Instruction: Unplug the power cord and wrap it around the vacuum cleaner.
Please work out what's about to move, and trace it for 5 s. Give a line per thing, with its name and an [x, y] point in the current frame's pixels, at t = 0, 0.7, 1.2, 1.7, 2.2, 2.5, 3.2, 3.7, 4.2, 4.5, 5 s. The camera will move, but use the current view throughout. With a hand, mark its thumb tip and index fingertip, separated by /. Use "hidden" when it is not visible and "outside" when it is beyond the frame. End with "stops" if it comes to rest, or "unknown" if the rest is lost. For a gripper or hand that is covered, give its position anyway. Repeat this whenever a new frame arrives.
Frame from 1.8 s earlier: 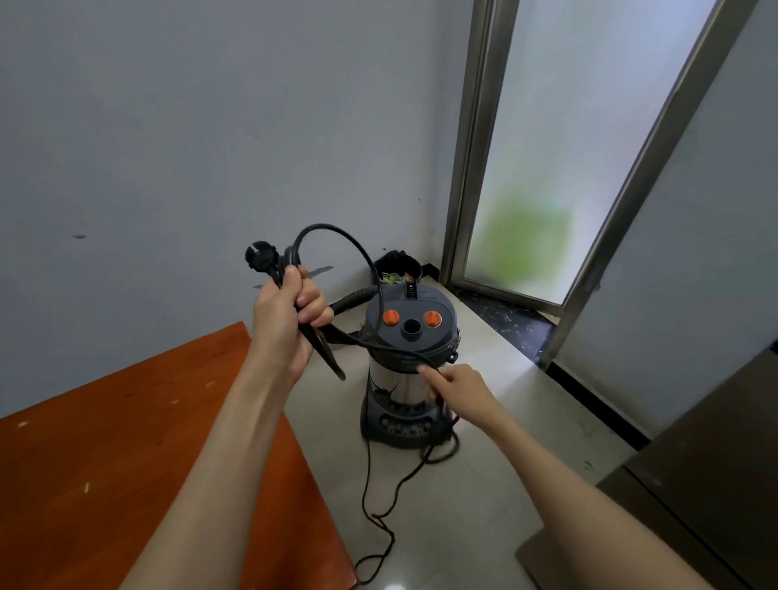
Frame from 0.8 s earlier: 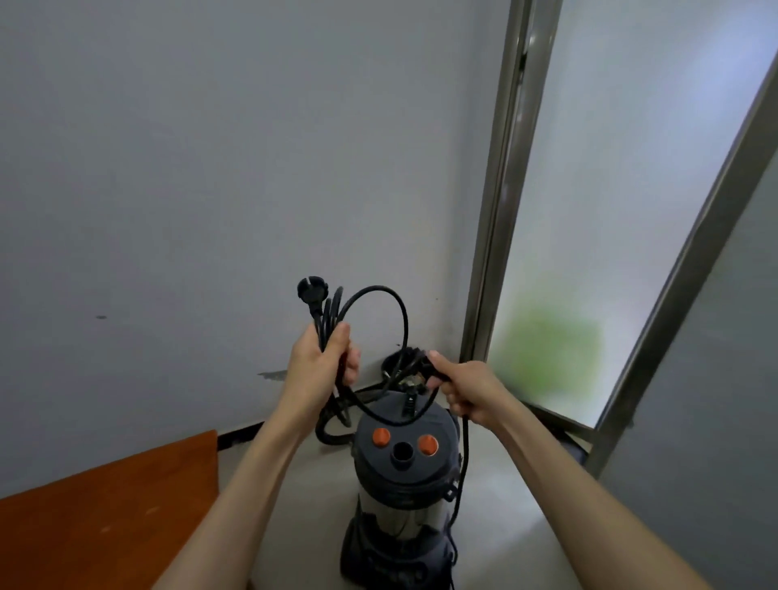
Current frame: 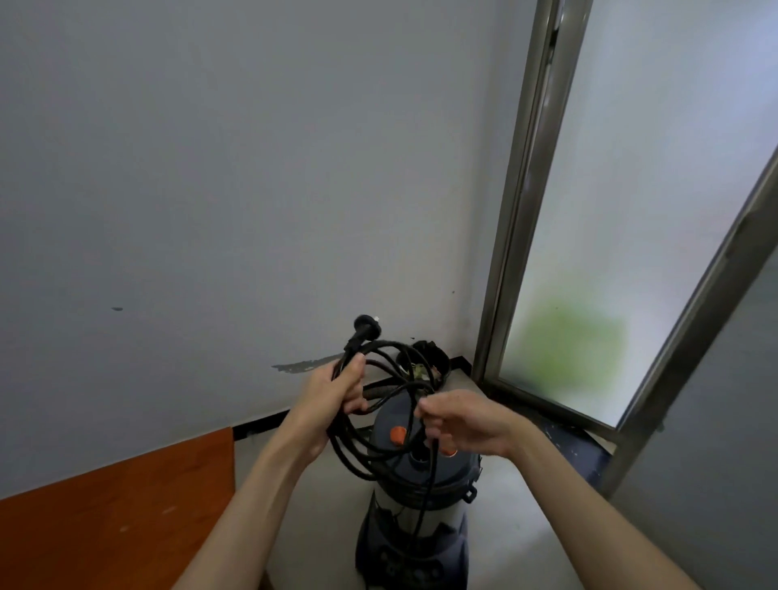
black power cord with plug: [374, 408] [299, 383] [362, 441] [338, 408] [270, 389] [354, 437] [360, 437] [298, 366] [328, 412] [373, 462] [355, 457]
left hand: [365, 355]/[363, 375] [320, 346]/[334, 365] [370, 418]/[379, 425] [323, 358]/[338, 368] [303, 369]/[318, 371] [356, 399]/[366, 408] [338, 370]/[351, 389] [260, 312]/[268, 309] [371, 414]/[376, 421] [393, 435]/[396, 448] [386, 435]/[373, 445]
right hand: [414, 402]/[419, 414] [410, 448]/[414, 457] [403, 364]/[394, 375] [371, 452]/[371, 464] [409, 444]/[419, 466] [383, 379]/[389, 404] [407, 395]/[408, 415] [430, 483]/[431, 489] [391, 469]/[385, 457] [409, 440]/[420, 431] [436, 424]/[432, 438]

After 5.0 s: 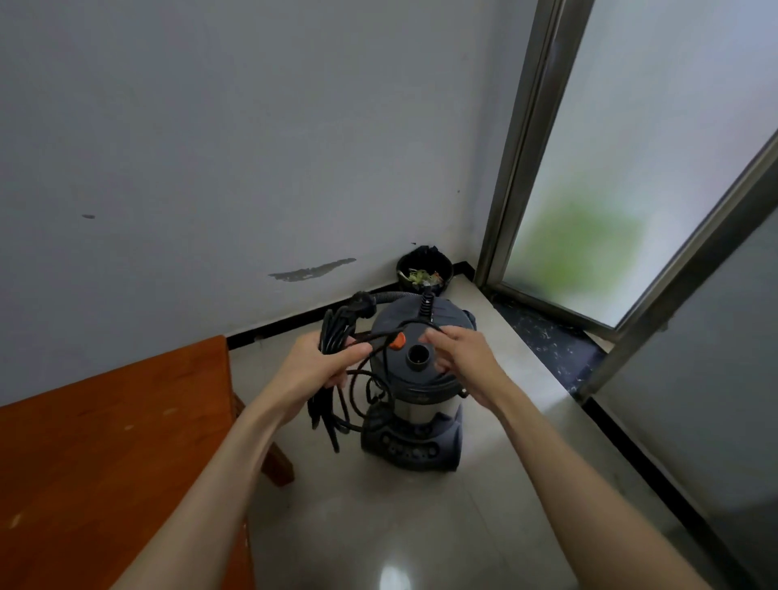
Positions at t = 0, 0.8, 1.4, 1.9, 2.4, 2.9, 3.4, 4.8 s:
black power cord with plug: [337, 365] [250, 335] [310, 277] [275, 330] [332, 337] [326, 406] [310, 314] [302, 326]
left hand: [369, 343]/[354, 353] [220, 274]/[221, 299] [270, 203]/[279, 231] [252, 273]/[264, 291] [341, 317]/[353, 338] [353, 365]/[340, 379] [281, 266]/[284, 279] [316, 326]/[316, 324]
right hand: [428, 331]/[423, 345] [517, 392]/[508, 396] [400, 389]/[396, 396] [408, 372]/[418, 380] [350, 345]/[364, 371] [406, 335]/[405, 339] [367, 324]/[375, 338] [338, 312]/[336, 313]

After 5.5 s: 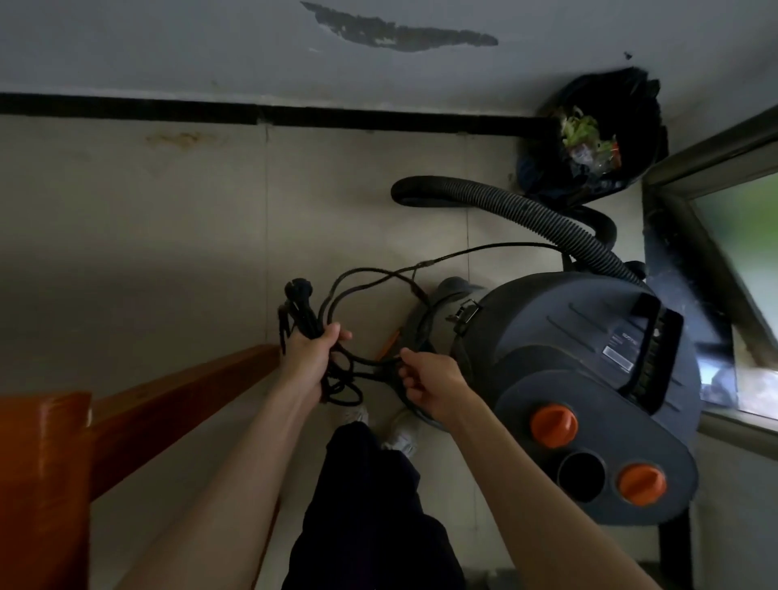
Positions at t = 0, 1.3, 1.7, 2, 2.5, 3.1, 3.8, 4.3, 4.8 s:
black power cord with plug: [319, 341] [558, 487] hidden hidden hidden hidden hidden hidden [722, 506]
left hand: [336, 325]/[348, 332] [723, 403]/[746, 462] unknown

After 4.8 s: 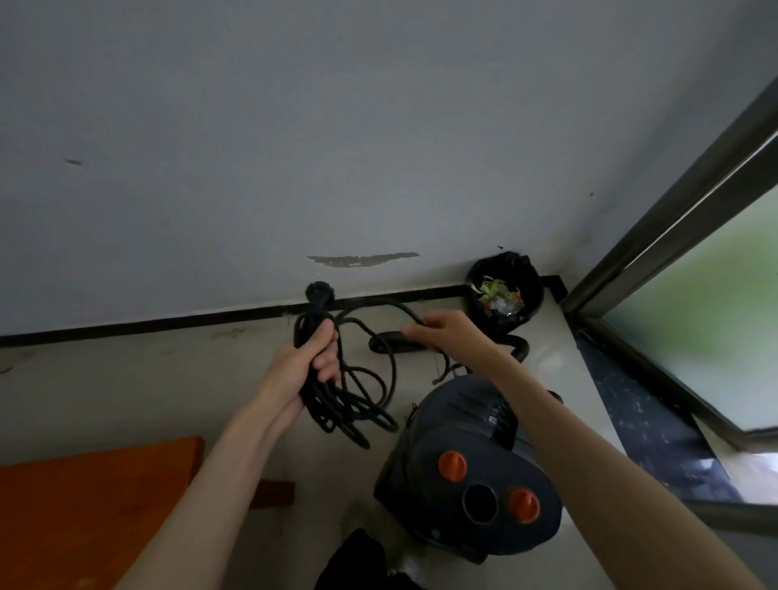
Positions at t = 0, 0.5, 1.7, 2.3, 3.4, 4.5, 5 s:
black power cord with plug: [340, 377] [315, 349] [303, 362] [274, 266] [412, 280] [430, 288] [420, 300]
black cable tie strap: hidden hidden [385, 323] [405, 218] [517, 208] [468, 228] [462, 259]
left hand: [335, 322]/[339, 339] [330, 321]/[326, 336] [314, 356]/[308, 369] [291, 247]/[286, 264] [428, 223]/[420, 232] [452, 241]/[463, 245] [431, 249]/[432, 263]
right hand: [401, 326]/[413, 344] [426, 379]/[417, 379] [383, 342]/[379, 349] [399, 225]/[386, 239] [513, 207]/[495, 200] [466, 273]/[455, 259] [469, 260]/[452, 281]

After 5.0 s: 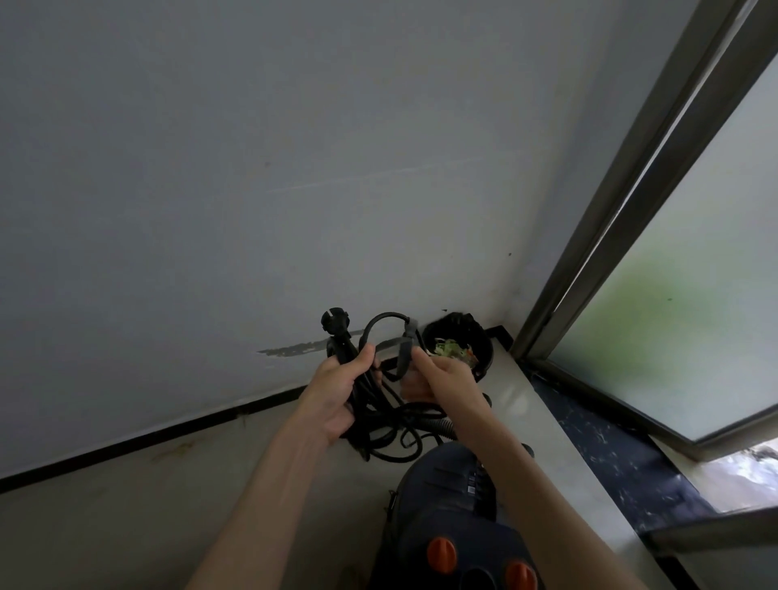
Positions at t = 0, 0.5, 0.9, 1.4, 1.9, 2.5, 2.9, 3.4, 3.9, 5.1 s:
black power cord with plug: [374, 395] [365, 383] [375, 379] [381, 382] [379, 399] [391, 411] [395, 414] [396, 410] [409, 421] [414, 434]
black cable tie strap: [406, 348] [395, 337] [409, 339] hidden hidden [384, 361] [397, 349] [393, 355] [417, 352] [422, 366]
left hand: [376, 345]/[379, 360] [377, 345]/[380, 353] [390, 342]/[399, 343] [393, 348]/[409, 353] [377, 384]/[386, 378] [389, 377]/[398, 376] [402, 361]/[402, 368] [388, 350]/[403, 351] [393, 373]/[396, 362] [414, 393]/[423, 392]
right hand: [412, 349]/[401, 370] [359, 393]/[356, 381] [363, 391]/[360, 386] [372, 396]/[378, 399] [375, 399]/[372, 401] [385, 409]/[392, 393] [377, 404]/[396, 380] [383, 384]/[395, 352] [406, 353]/[417, 377] [410, 365]/[412, 391]

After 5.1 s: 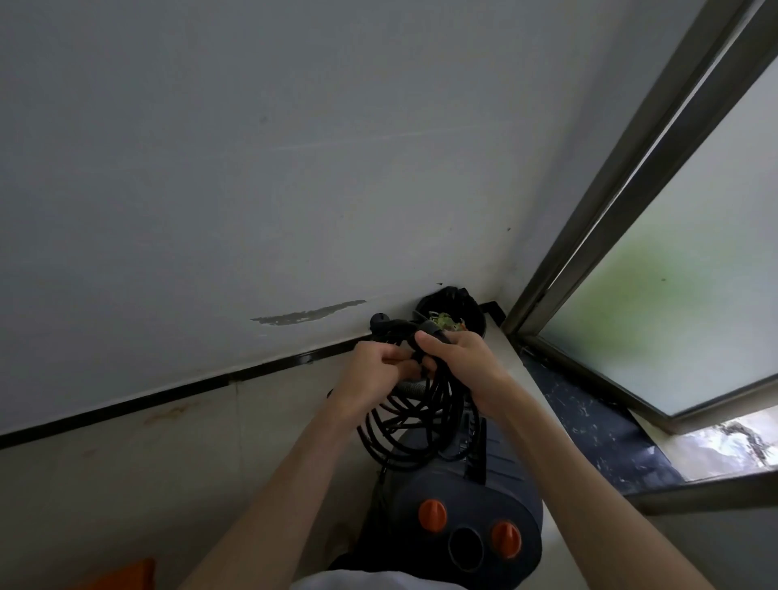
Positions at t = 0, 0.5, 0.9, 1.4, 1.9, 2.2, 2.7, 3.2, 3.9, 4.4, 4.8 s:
black power cord with plug: [416, 401] [406, 388] [404, 391] [418, 375] [410, 392] [408, 395] [421, 400] [446, 406] [480, 464] [493, 455] [484, 453]
black cable tie strap: [425, 336] [406, 331] [406, 332] [402, 332] [404, 337] [405, 334] [409, 351] [447, 356] hidden hidden hidden
left hand: [416, 362]/[426, 361] [400, 355]/[405, 365] [396, 351]/[400, 360] [390, 335]/[396, 349] [398, 337]/[410, 320] [407, 327]/[408, 331] [417, 337]/[408, 330] [456, 338]/[450, 346] [468, 458]/[484, 441] [481, 463]/[480, 451] [471, 435]/[493, 423]
right hand: [413, 334]/[414, 360] [405, 334]/[399, 338] [411, 326]/[402, 334] [404, 347]/[394, 315] [398, 352]/[398, 344] [397, 349]/[395, 342] [404, 367]/[411, 353] [442, 372]/[449, 351] [510, 444]/[509, 445] [500, 467]/[522, 455] [472, 481]/[506, 492]

